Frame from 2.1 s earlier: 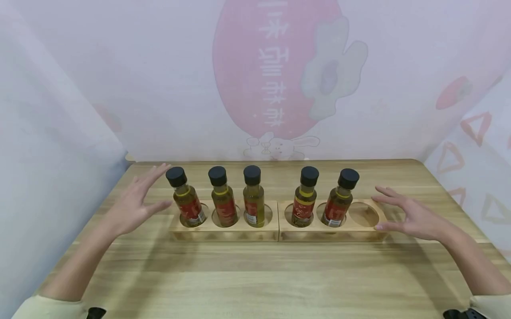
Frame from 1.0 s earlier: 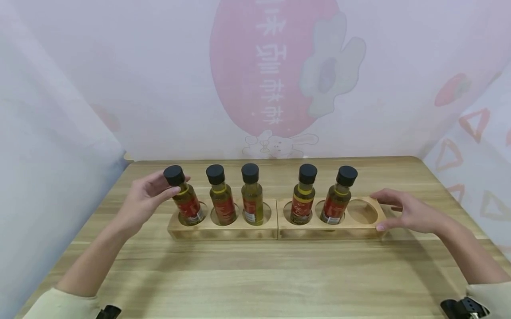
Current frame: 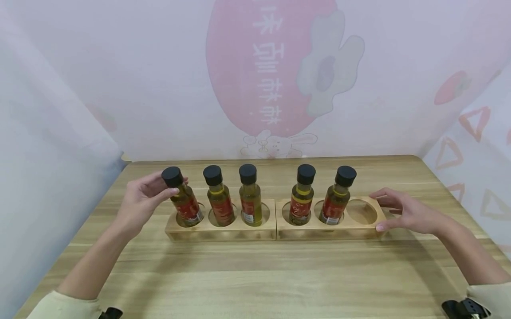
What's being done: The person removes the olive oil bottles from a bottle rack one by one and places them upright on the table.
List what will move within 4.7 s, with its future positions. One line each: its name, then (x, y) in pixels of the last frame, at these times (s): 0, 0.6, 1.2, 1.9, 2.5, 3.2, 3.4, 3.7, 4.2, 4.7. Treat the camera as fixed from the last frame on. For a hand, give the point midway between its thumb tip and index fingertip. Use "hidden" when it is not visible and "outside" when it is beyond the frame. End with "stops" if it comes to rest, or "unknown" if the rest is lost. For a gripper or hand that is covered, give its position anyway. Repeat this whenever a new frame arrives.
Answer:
olive oil bottle with red label and black cap: (184, 200) (183, 197) (180, 194) (175, 189) (177, 182) (177, 175) (177, 173) (176, 169) stops
left hand: (174, 182) (171, 176) (169, 172) (161, 162) (163, 155) (163, 147) (163, 145) (161, 141) stops

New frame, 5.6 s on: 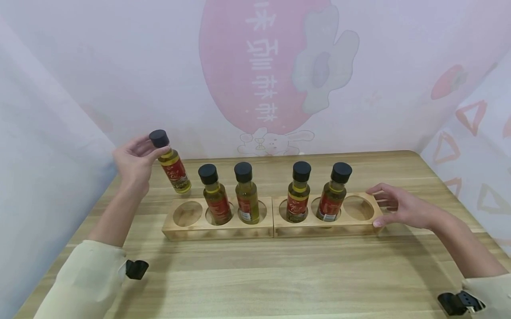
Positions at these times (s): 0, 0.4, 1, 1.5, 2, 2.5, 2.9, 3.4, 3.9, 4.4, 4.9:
left hand: (157, 141) (158, 142) (162, 145) (159, 146) (159, 149) (152, 159) (167, 167) (186, 165) (198, 168) (205, 170) (206, 173)

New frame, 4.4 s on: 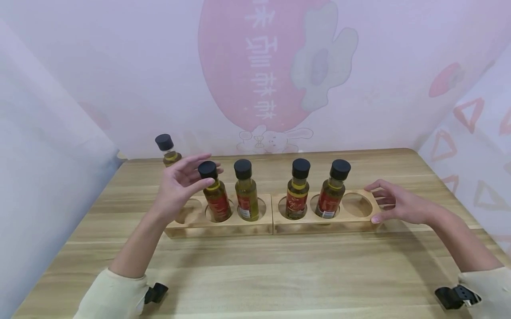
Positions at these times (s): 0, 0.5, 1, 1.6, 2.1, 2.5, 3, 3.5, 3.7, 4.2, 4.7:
olive oil bottle with red label and black cap: (216, 194) (216, 193) (215, 193) (210, 186) (208, 177) (206, 171) (207, 163) (206, 160) (208, 160) (212, 160) (213, 161)
left hand: (205, 168) (206, 170) (205, 169) (196, 155) (193, 144) (191, 137) (193, 130) (193, 127) (195, 128) (198, 130) (200, 132)

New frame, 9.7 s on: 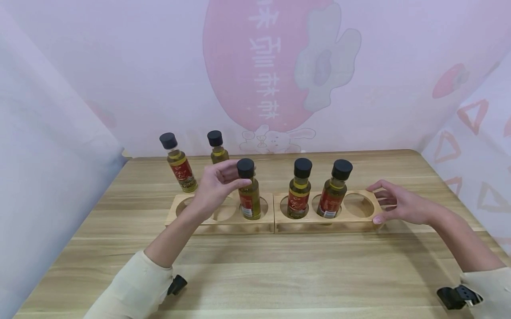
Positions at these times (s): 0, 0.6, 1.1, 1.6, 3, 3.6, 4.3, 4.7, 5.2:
olive oil bottle with red label and black cap: (249, 191) (250, 191) (249, 189) (249, 185) (249, 168) (251, 162) (254, 157) stops
left hand: (242, 173) (243, 173) (243, 169) (242, 161) (241, 143) (242, 137) (245, 134) stops

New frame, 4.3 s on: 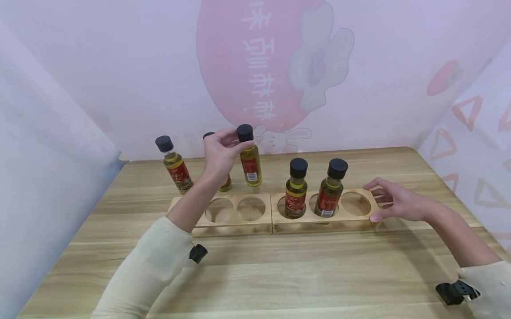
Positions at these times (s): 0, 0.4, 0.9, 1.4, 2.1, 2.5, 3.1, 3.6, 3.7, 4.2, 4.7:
left hand: (241, 135) (243, 136) (243, 137) (243, 138) (245, 138) (245, 139) (238, 142) (232, 146) (233, 148) (257, 159) (277, 166)

